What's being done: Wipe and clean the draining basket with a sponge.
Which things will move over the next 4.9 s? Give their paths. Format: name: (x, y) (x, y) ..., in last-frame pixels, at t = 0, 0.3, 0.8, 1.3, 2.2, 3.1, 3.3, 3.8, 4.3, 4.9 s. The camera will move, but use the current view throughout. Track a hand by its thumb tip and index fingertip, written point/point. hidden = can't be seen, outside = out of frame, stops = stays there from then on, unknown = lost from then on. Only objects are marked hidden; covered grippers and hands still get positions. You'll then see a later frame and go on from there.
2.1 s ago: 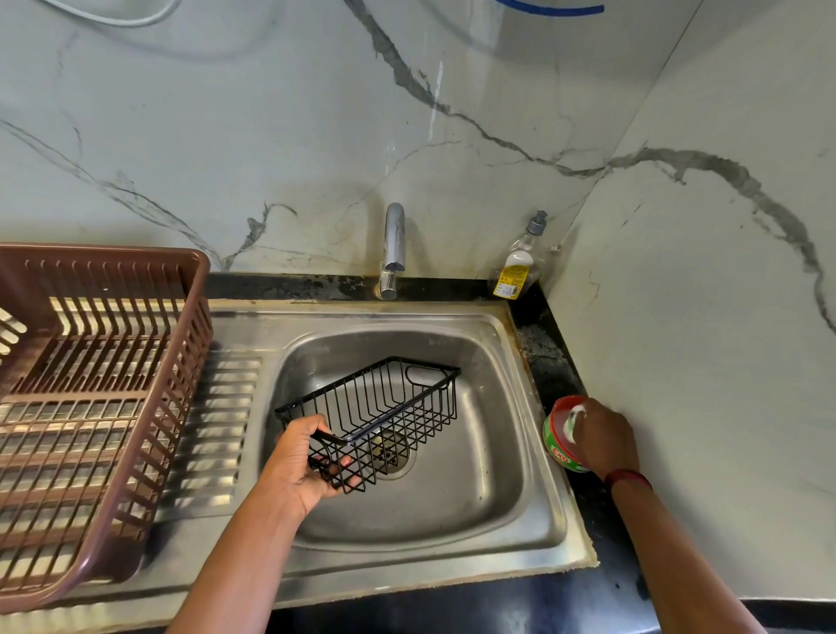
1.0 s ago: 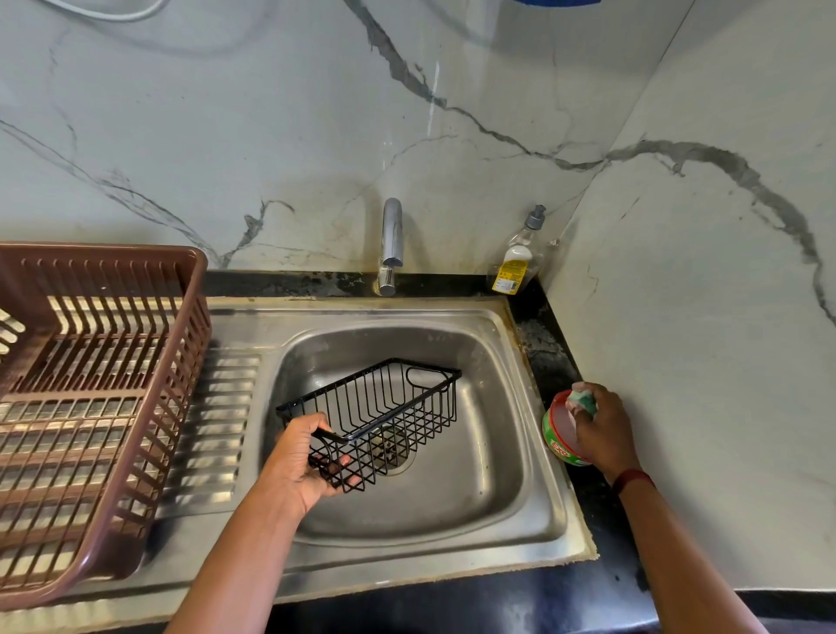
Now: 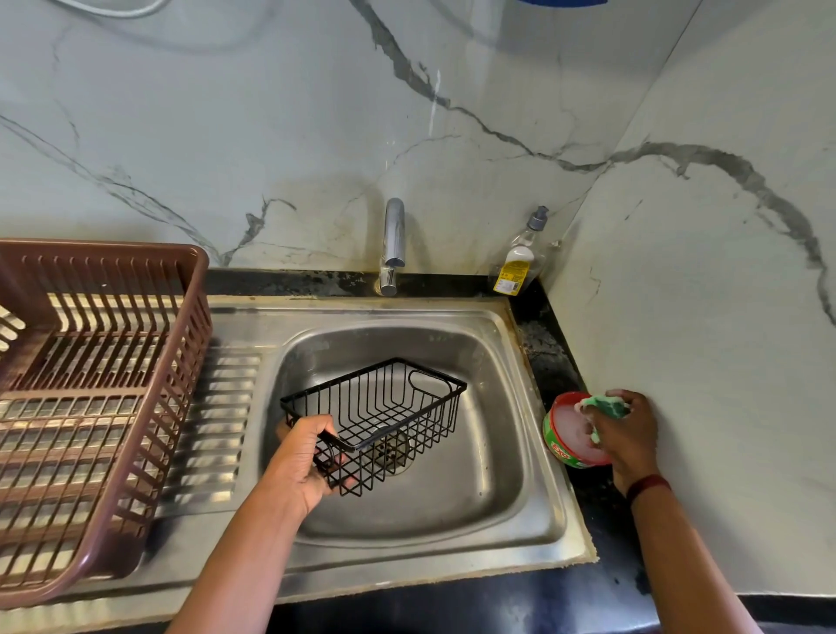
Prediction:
black wire basket: (378, 421) (364, 416) (375, 412) (386, 415) (402, 415) (403, 402) (401, 403) (410, 395) (411, 385) (410, 394)
green sponge: (604, 410) (589, 412) (495, 360) (418, 362) (410, 373) (332, 378) (320, 382) (325, 410) (326, 381) (321, 445)
left hand: (342, 435)/(328, 421) (338, 436)/(330, 432) (343, 437)/(336, 429) (360, 435)/(335, 425) (379, 445)/(323, 416) (357, 441)/(348, 399) (357, 442)/(347, 399) (341, 442)/(348, 405) (331, 430)/(344, 380) (323, 412)/(335, 377)
right hand: (579, 407)/(602, 395) (597, 395)/(591, 389) (489, 361)/(494, 339) (420, 373)/(423, 365) (406, 382)/(414, 365) (335, 397)/(338, 385) (339, 394)/(328, 389) (337, 418)/(325, 419) (342, 397)/(326, 368) (333, 449)/(313, 448)

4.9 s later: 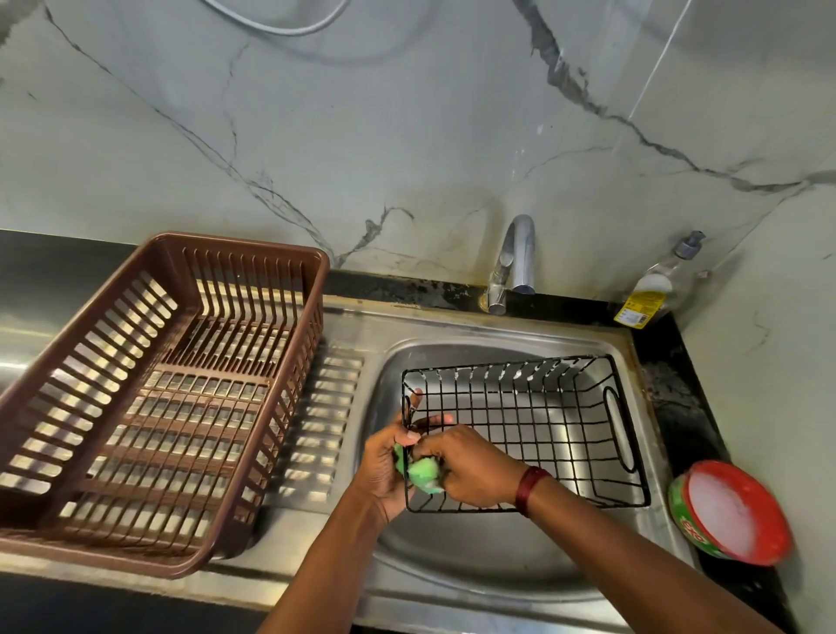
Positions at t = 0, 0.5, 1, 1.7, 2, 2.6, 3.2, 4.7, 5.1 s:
black wire basket: (521, 434) (512, 436) (507, 435) (498, 431) (489, 430) (491, 446) (492, 437) (497, 445) (507, 443)
green sponge: (421, 471) (422, 486) (427, 488) (495, 490) (513, 490) (566, 527) (547, 420) (536, 493) (540, 401)
left hand: (429, 440)/(438, 398) (425, 428)/(442, 404) (424, 423)/(442, 403) (406, 421)/(418, 385) (399, 422)/(412, 384) (410, 433)/(414, 384) (422, 440)/(417, 398) (443, 431)/(408, 386) (433, 447)/(411, 400)
right hand: (432, 477)/(413, 472) (439, 478)/(423, 485) (463, 471)/(425, 476) (510, 475)/(483, 484) (537, 473)/(506, 485) (567, 494)/(534, 499) (579, 439)/(573, 436) (556, 479)/(558, 484) (537, 419)/(541, 416)

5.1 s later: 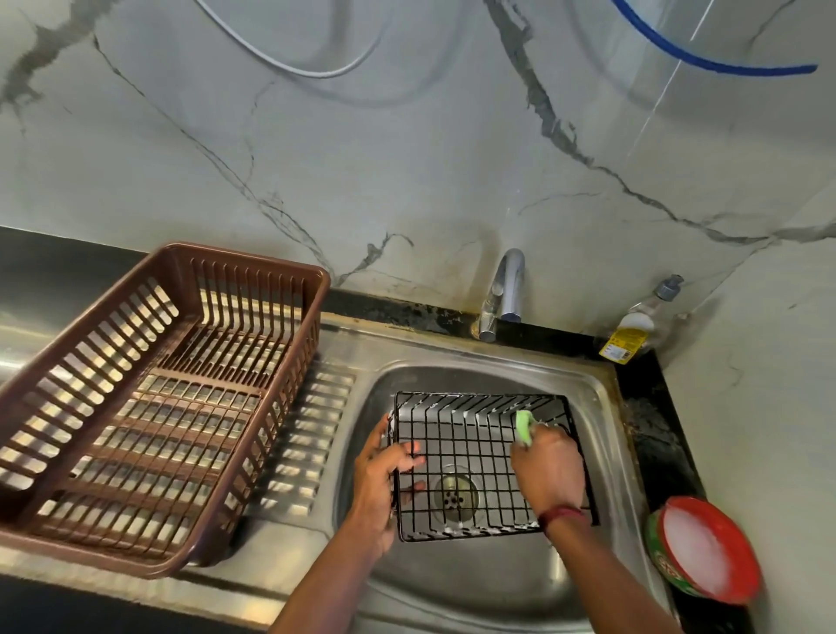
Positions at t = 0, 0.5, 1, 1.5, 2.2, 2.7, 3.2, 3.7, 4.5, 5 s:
black wire basket: (489, 465) (501, 466) (488, 455) (490, 456) (489, 453) (489, 461) (472, 452) (478, 482) (483, 483) (474, 473)
green sponge: (524, 427) (452, 424) (445, 434) (505, 437) (408, 487) (460, 508) (509, 483) (503, 439) (552, 412) (588, 443)
left hand: (416, 463)/(399, 418) (429, 467)/(412, 422) (415, 461)/(400, 414) (413, 466)/(405, 413) (414, 462)/(409, 414) (419, 462)/(408, 413) (396, 455)/(394, 413) (405, 438)/(409, 467) (416, 474)/(411, 470) (413, 478)/(402, 469)
right hand: (520, 445)/(524, 443) (458, 442)/(443, 422) (470, 446)/(450, 425) (504, 452)/(504, 443) (415, 496)/(402, 484) (487, 488)/(450, 494) (531, 468)/(510, 459) (529, 442)/(520, 434) (570, 419)/(571, 402) (597, 451)/(595, 435)

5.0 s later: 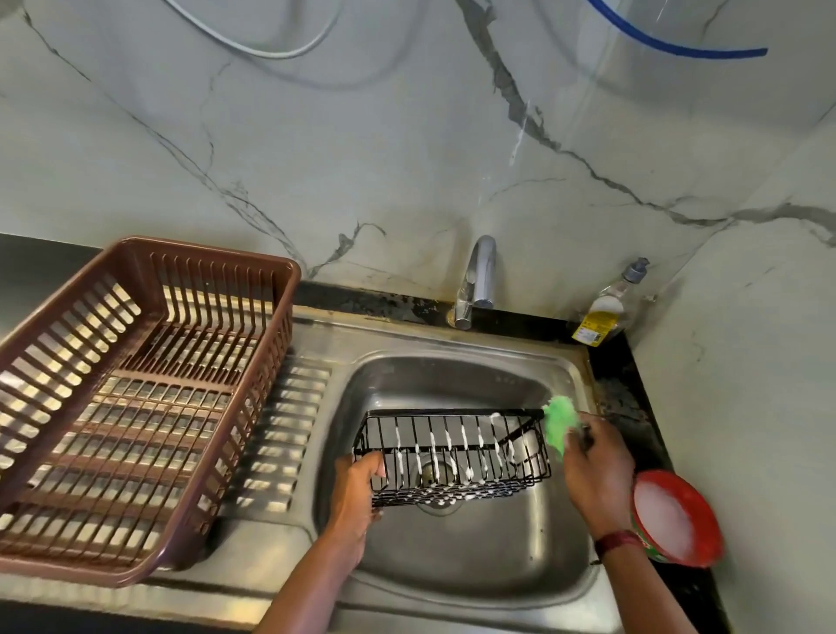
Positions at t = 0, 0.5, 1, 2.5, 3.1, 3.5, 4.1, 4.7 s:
black wire basket: (452, 459) (451, 458) (468, 450) (451, 439) (461, 450) (461, 454) (481, 460) (469, 475)
green sponge: (562, 424) (494, 416) (408, 412) (564, 377) (549, 354) (521, 352) (487, 364) (484, 368)
left hand: (391, 467)/(381, 459) (410, 466)/(375, 459) (398, 440)/(364, 455) (372, 462)/(393, 468) (383, 468)/(397, 477) (348, 445)/(395, 484) (454, 462)/(429, 433) (436, 476)/(415, 435)
right hand: (570, 431)/(568, 416) (493, 442)/(483, 431) (396, 452)/(392, 431) (574, 384)/(567, 374) (561, 357)/(552, 346) (537, 348)/(532, 358) (493, 361)/(502, 358) (496, 367)/(497, 366)

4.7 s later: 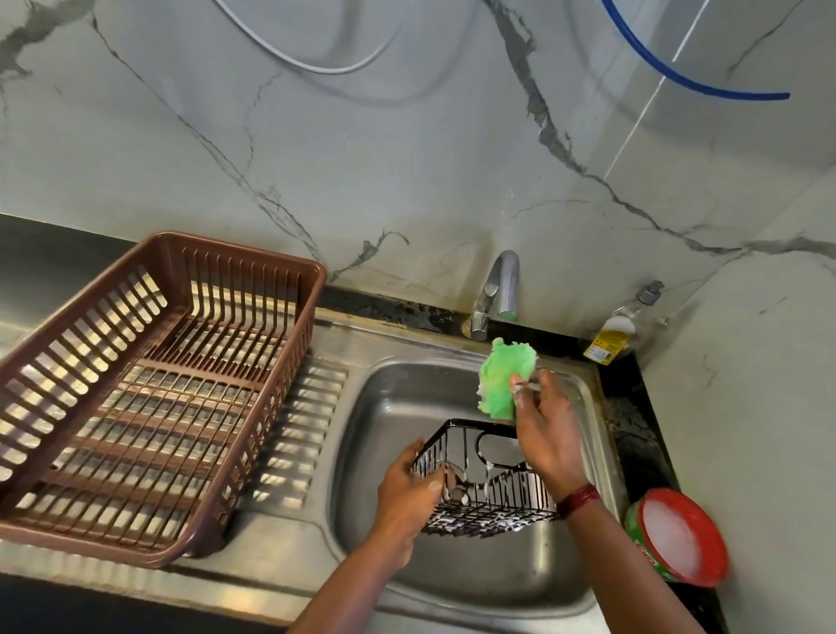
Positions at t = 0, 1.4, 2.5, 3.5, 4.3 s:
black wire basket: (486, 481) (448, 464) (475, 479) (504, 484) (476, 478)
green sponge: (506, 378) (485, 437) (538, 397) (525, 401) (554, 450)
left hand: (452, 481)/(431, 440) (437, 462)/(403, 426) (422, 461)/(419, 469) (481, 484)/(419, 412) (440, 480)/(402, 425)
right hand: (517, 377)/(518, 376) (508, 475)/(502, 436) (554, 392)/(551, 390) (538, 403)/(535, 404) (551, 467)/(555, 462)

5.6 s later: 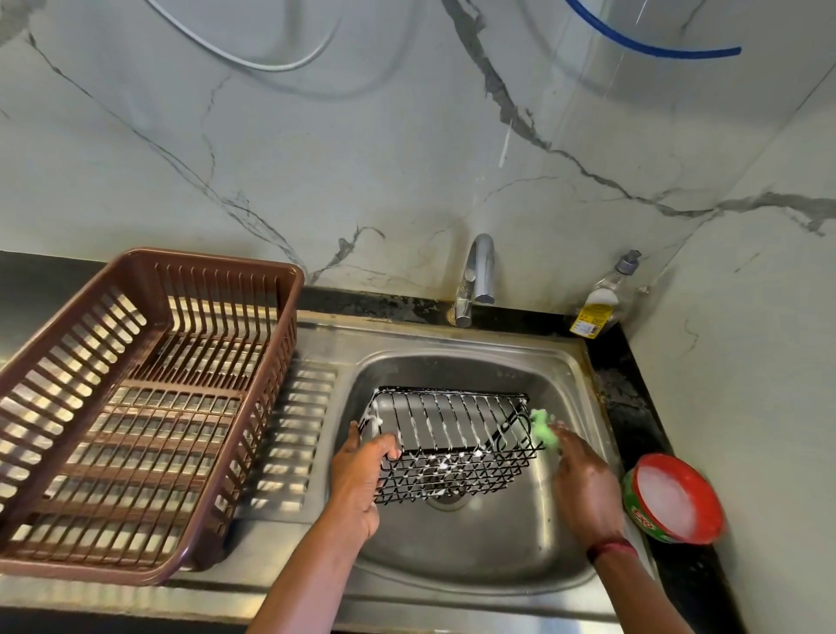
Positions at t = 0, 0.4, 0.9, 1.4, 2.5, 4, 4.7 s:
black wire basket: (451, 443) (463, 435) (468, 444) (502, 452) (479, 472) (448, 459) (444, 437)
green sponge: (543, 429) (588, 398) (555, 372) (534, 376) (546, 387) (508, 421) (545, 420)
left hand: (413, 446)/(386, 417) (380, 451)/(379, 455) (389, 454)/(394, 461) (410, 441)/(406, 426) (441, 480)/(412, 434) (416, 463)/(404, 441) (425, 452)/(421, 457)
right hand: (572, 467)/(551, 427) (605, 399)/(593, 391) (577, 365)/(560, 363) (554, 364)/(548, 373) (567, 384)/(560, 392) (542, 454)/(524, 419) (548, 433)/(556, 413)

